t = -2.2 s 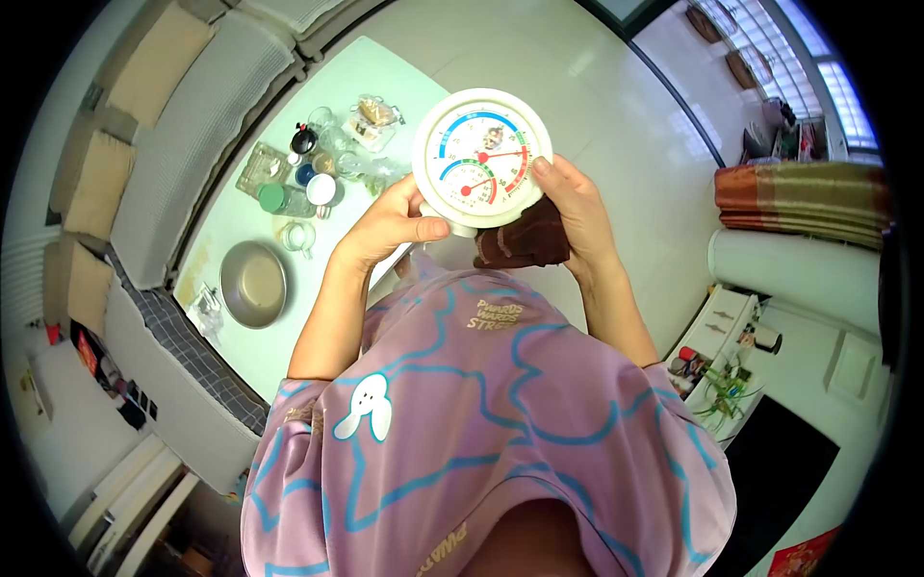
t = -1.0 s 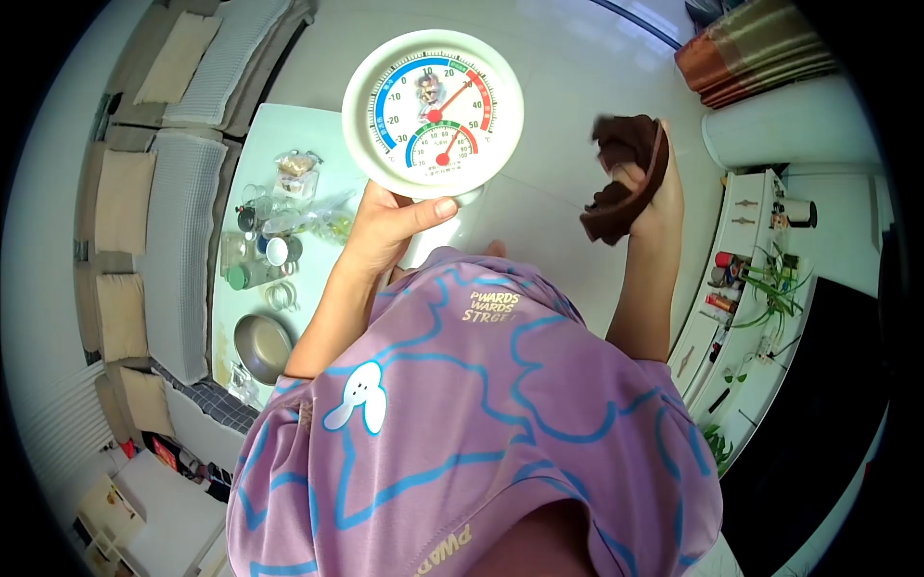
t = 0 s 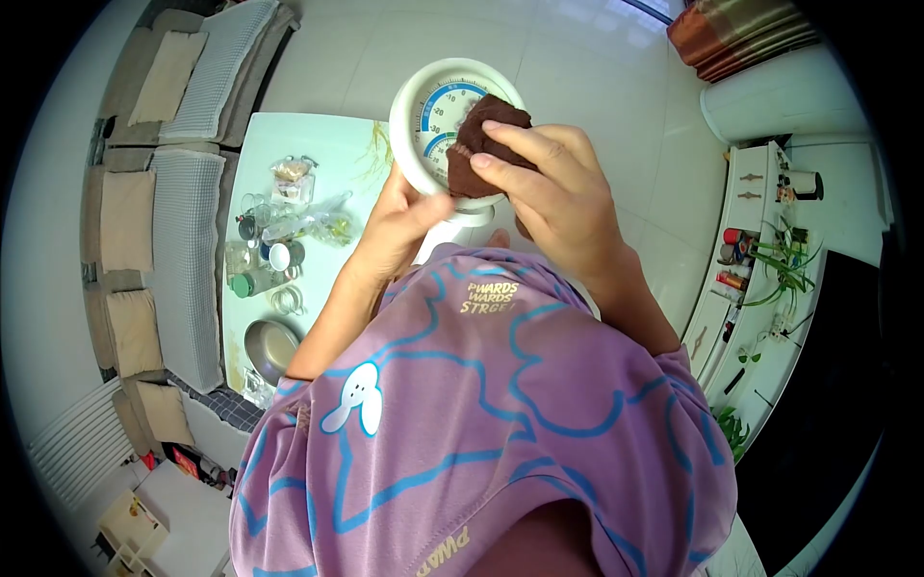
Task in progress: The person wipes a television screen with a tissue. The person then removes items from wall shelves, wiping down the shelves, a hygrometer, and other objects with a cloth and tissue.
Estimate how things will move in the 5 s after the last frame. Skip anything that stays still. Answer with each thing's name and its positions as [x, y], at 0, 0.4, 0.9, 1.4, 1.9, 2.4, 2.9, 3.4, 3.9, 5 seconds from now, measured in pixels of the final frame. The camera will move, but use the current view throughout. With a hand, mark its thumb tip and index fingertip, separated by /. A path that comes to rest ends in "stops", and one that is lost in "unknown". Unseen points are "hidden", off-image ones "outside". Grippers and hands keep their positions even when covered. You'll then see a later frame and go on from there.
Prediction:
round white hygrometer dial: [458, 130] [468, 133] [485, 160] [496, 159] [472, 145] [472, 131] [456, 121] [422, 86] [467, 105] [485, 137]
small round white stand: [471, 213] [453, 210] [444, 243] [454, 243] [444, 228] [442, 221] [421, 205] [415, 184] [439, 211] [447, 229]
dark brown cloth: [485, 147] [488, 146] [484, 159] [434, 169] [488, 121] [455, 148] [537, 128] [473, 133] [466, 167] [553, 136]
left hand: [453, 196]/[446, 132] [413, 144]/[467, 133] [432, 175]/[469, 165] [475, 201]/[468, 169] [461, 181]/[452, 145] [425, 172]/[452, 126] [427, 146]/[437, 123] [399, 125]/[399, 101] [430, 147]/[434, 123] [470, 188]/[468, 158]
right hand: [513, 175]/[488, 153] [511, 178]/[487, 150] [488, 189]/[463, 172] [461, 186]/[436, 168] [496, 128]/[470, 104] [480, 179]/[448, 167] [538, 143]/[533, 129] [497, 158]/[478, 131] [483, 187]/[477, 182] [556, 130]/[557, 106]

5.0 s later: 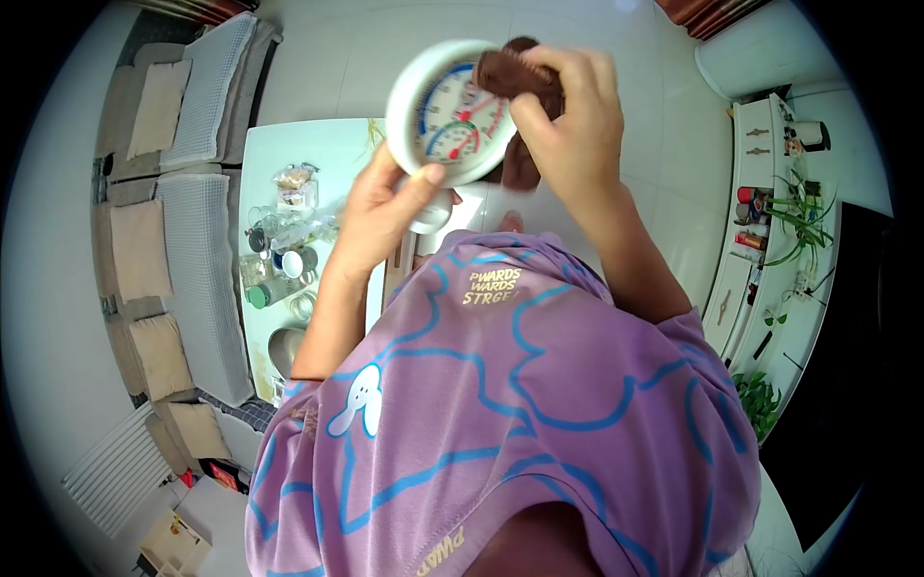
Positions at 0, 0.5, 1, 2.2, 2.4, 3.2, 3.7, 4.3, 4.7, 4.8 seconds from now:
round white hygrometer dial: [453, 114] [453, 140] [454, 148] [500, 137] [491, 178] [421, 100] [422, 131] [393, 90] [431, 78] [448, 80]
small round white stand: [429, 213] hidden hidden [378, 212] [386, 214] [422, 223] [449, 230] [425, 189] [432, 166] [438, 169]
dark brown cloth: [521, 101] [483, 154] [517, 155] [570, 121] [556, 153] [442, 159] [440, 48] [451, 122] [509, 128] [548, 78]
left hand: [444, 168]/[442, 139] [445, 178]/[440, 147] [431, 197]/[424, 153] [348, 149]/[397, 122] [457, 172]/[450, 148] [418, 137]/[454, 144] [448, 140]/[482, 167] [409, 110]/[452, 112] [412, 96]/[459, 96] [412, 88]/[466, 96]
right hand: [525, 95]/[518, 69] [497, 119]/[476, 117] [529, 105]/[494, 90] [573, 132]/[550, 85] [556, 151]/[521, 103] [443, 178]/[409, 152] [461, 101]/[441, 79] [484, 135]/[459, 122] [530, 106]/[507, 85] [546, 84]/[536, 53]

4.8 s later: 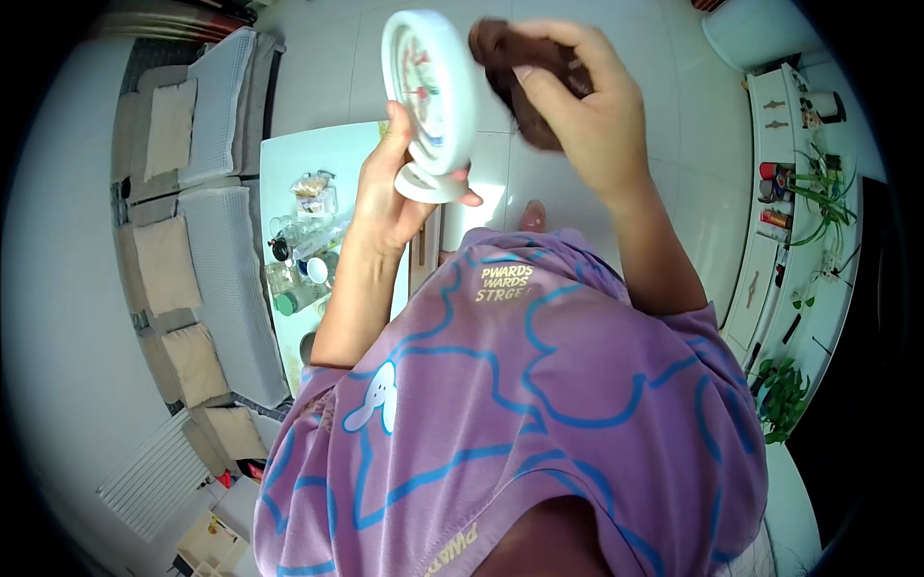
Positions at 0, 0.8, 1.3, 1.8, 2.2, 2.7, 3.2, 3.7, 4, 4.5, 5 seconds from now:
round white hygrometer dial: [429, 92] [485, 106] [628, 48] [776, 32] [820, 83] hidden hidden hidden hidden hidden hidden
small round white stand: [430, 185] [448, 193] [516, 85] outside outside hidden hidden hidden hidden hidden hidden
dark brown cloth: [527, 81] [588, 187] [669, 139] [778, 62] [801, 81] [825, 90] [828, 92] [831, 94] hidden hidden hidden
left hand: [393, 107]/[451, 106] [413, 110]/[440, 100] [508, 49]/[539, 50] outside unknown
right hand: [526, 87]/[509, 56] [566, 121]/[555, 129] [681, 87]/[667, 97] [799, 57]/[788, 54] [827, 96]/[817, 88] unknown

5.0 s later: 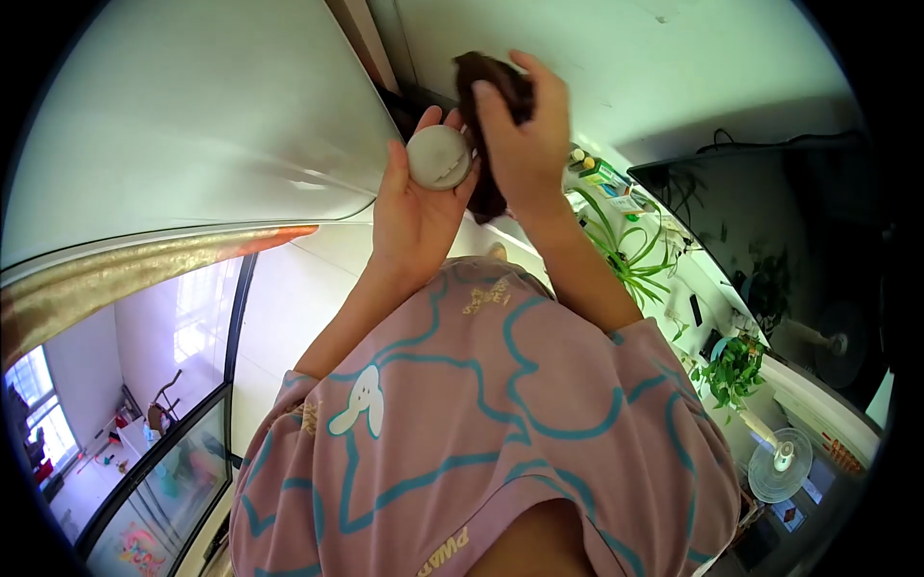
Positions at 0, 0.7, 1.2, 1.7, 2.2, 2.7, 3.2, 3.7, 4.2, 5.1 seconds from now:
small round white stand: [437, 157] [414, 149] [400, 168] [423, 177] [507, 223] [530, 198] [544, 182] hidden hidden hidden
dark brown cloth: [489, 115] [438, 114] [430, 177] [438, 199] [568, 268] [560, 315] [573, 323] [621, 284] [636, 269] [534, 142]
white tissue: hidden hidden hidden hidden [577, 201] [577, 201] [580, 206] [600, 202] [612, 195] [623, 108]
left hand: [392, 139]/[439, 111] [396, 158]/[449, 123] [364, 158]/[407, 119] [405, 172]/[437, 153] [515, 212]/[513, 214] [557, 187]/[559, 178] [568, 221]/[571, 211] [594, 191]/[587, 184] [595, 189]/[614, 183] [495, 100]/[549, 88]
right hand: [476, 98]/[496, 63] [431, 129]/[456, 86] [424, 194]/[422, 151] [442, 242]/[432, 231] [576, 265]/[572, 250] [566, 319]/[567, 307] [578, 328]/[580, 318] [628, 288]/[629, 271] [651, 261]/[648, 235] [606, 117]/[612, 64]

